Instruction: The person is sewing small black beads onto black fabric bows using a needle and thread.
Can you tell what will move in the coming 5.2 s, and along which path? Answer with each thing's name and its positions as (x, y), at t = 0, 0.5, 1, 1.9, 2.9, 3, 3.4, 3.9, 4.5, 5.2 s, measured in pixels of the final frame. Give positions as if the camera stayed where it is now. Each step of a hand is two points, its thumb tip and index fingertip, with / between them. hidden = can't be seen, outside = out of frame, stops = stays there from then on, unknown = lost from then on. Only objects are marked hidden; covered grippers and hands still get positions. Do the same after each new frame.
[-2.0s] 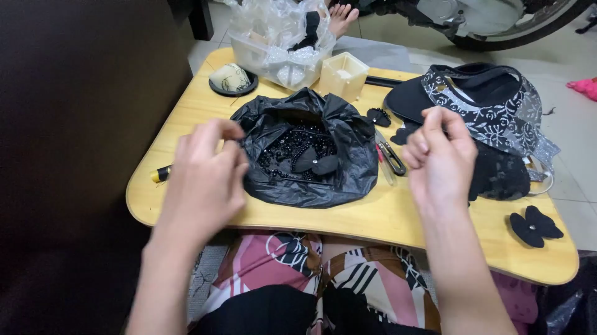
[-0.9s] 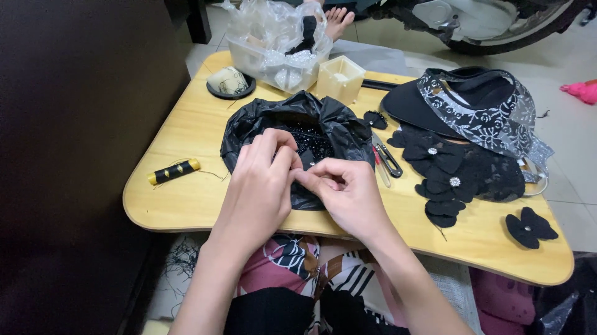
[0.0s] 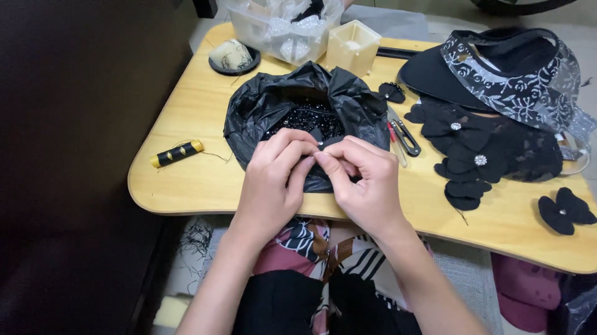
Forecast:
sewing needle with black thread: (314, 154) (313, 156) (311, 156) (313, 155) (312, 156) (312, 156) (309, 158) (332, 129) (397, 117) (377, 131)
left hand: (312, 157)/(320, 162) (312, 158)/(315, 164) (305, 159)/(311, 167) (312, 160)/(316, 166) (307, 159)/(315, 165) (306, 160)/(314, 165) (304, 160)/(309, 168) (267, 139)/(276, 148) (184, 126)/(183, 130) (207, 128)/(204, 131)
right hand: (319, 149)/(319, 169) (318, 151)/(320, 173) (316, 154)/(318, 175) (317, 154)/(319, 176) (318, 152)/(322, 176) (317, 152)/(321, 177) (317, 155)/(321, 178) (342, 135)/(334, 133) (405, 118)/(398, 117) (387, 136)/(374, 136)

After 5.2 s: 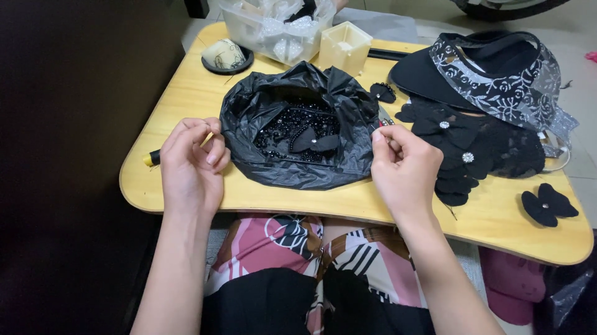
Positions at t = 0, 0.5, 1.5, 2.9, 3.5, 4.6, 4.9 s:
sewing needle with black thread: (374, 132) (373, 132) (373, 132) (377, 125) (380, 123) (388, 126) (390, 126)
left hand: (204, 126)/(202, 129) (206, 128)/(204, 131) (206, 127)/(206, 130) (205, 129)/(205, 131) (209, 127)/(209, 131) (278, 127)/(290, 123) (322, 154)/(323, 134)
right hand: (384, 137)/(372, 137) (382, 137)/(371, 138) (382, 138)/(371, 139) (385, 128)/(375, 130) (389, 131)/(379, 129) (395, 132)/(387, 134) (396, 131)/(387, 131)

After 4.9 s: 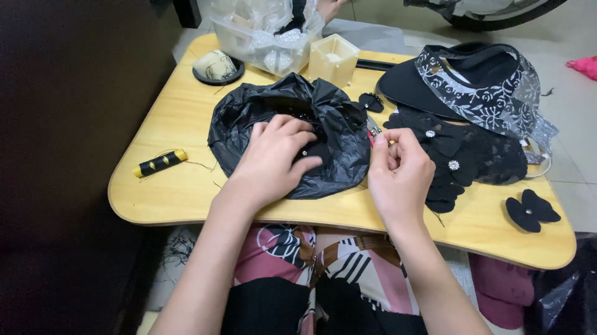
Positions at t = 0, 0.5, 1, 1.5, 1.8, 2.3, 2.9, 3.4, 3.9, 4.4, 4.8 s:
black fabric bow with beaded edge: (308, 153) (271, 117) (267, 125) (270, 128) (272, 128) (317, 161) (329, 144) (342, 144) (333, 154) (323, 158) (326, 156)
sewing needle with black thread: (377, 134) (377, 132) (375, 132) (375, 132) (377, 132) hidden hidden hidden hidden (289, 122) (305, 131)
left hand: (312, 161)/(313, 142) (269, 114)/(263, 111) (255, 118)/(253, 122) (259, 121)/(258, 124) (260, 121)/(258, 124) (311, 150)/(305, 150) (313, 174)/(314, 166) (276, 153)/(282, 155) (197, 143)/(180, 119) (292, 134)/(299, 127) (319, 137)/(322, 133)
right hand: (383, 139)/(374, 139) (382, 139)/(374, 138) (380, 139)/(372, 140) (380, 139)/(371, 142) (381, 139)/(372, 142) (330, 137)/(342, 130) (332, 120)/(336, 137) (348, 120)/(351, 138) (338, 135)/(339, 149) (331, 139)/(331, 147) (333, 141)/(333, 146)

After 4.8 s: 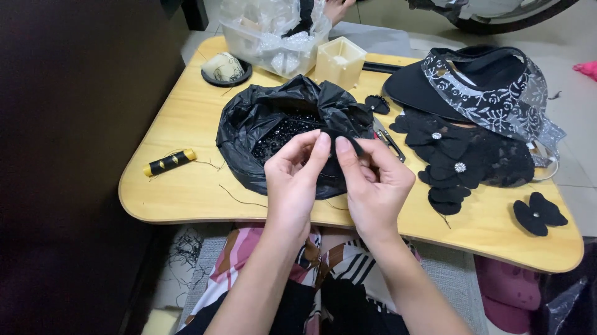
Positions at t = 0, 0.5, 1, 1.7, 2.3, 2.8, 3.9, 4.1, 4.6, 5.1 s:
black fabric bow with beaded edge: (333, 156) (325, 163) (302, 166) (297, 168) (298, 169) (301, 171) (294, 170) (294, 169) (249, 154) (185, 151)
sewing needle with black thread: (312, 131) (316, 129) (331, 145) (332, 150) (333, 150) (330, 146) hidden hidden (350, 145) (435, 109)
left hand: (327, 137)/(329, 134) (317, 135)/(318, 131) (333, 151)/(331, 145) (324, 160)/(331, 160) (328, 159)/(335, 159) (330, 158)/(335, 156) (319, 162)/(326, 159) (319, 158)/(329, 161) (249, 137)/(253, 141) (185, 139)/(187, 140)
right hand: (340, 141)/(340, 146) (337, 143)/(334, 150) (365, 126)/(353, 130) (340, 139)/(335, 147) (339, 140)/(336, 148) (334, 140)/(330, 140) (315, 158)/(313, 160) (314, 155)/(313, 162) (396, 120)/(385, 131) (443, 114)/(427, 123)

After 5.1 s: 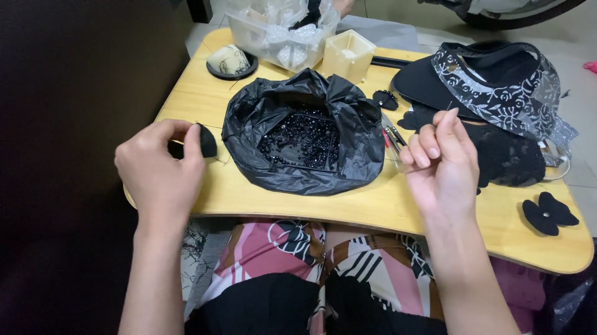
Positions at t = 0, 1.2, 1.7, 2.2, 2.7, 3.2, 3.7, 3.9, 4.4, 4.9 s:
black fabric bow with beaded edge: (191, 146) (210, 160) (198, 156) (191, 156) (189, 165) stops
sewing needle with black thread: (449, 106) (438, 114) (433, 116) (391, 134) (309, 117) (330, 119) (312, 118) (308, 95) (344, 125) (324, 155)
left hand: (192, 133)/(193, 135) (214, 145)/(216, 146) (198, 135)/(199, 133) (191, 143)/(182, 132) (295, 148)/(292, 148) (315, 172)/(303, 181) (319, 183)/(302, 185) (321, 187)/(304, 187) stops
right hand: (457, 112)/(440, 121) (448, 116)/(435, 129) (440, 117)/(428, 132) (395, 135)/(391, 151) (318, 122)/(315, 139) (348, 125)/(344, 139) (317, 116)/(322, 137) (314, 93)/(316, 109) (352, 128)/(350, 139) (340, 162)/(337, 163)

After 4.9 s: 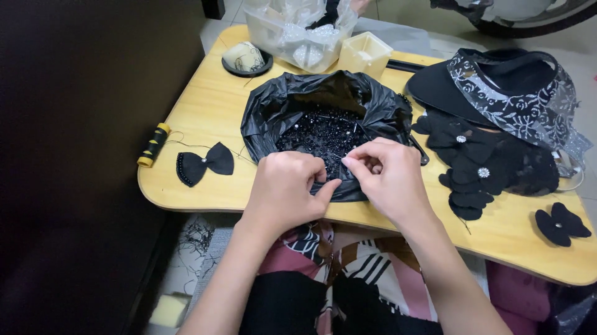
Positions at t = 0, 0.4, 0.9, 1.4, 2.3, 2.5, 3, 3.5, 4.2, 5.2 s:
sewing needle with black thread: (337, 156) (334, 154) (332, 152) (324, 151) (320, 156) (319, 156) (319, 155) (316, 155) (320, 151) (332, 167)
right hand: (352, 163)/(349, 164) (349, 160)/(346, 159) (346, 158)/(342, 156) (339, 155)/(329, 153) (334, 161)/(331, 163) (333, 161)/(331, 163) (331, 159)/(329, 161) (328, 159)/(326, 160) (332, 154)/(327, 154) (348, 169)/(340, 169)

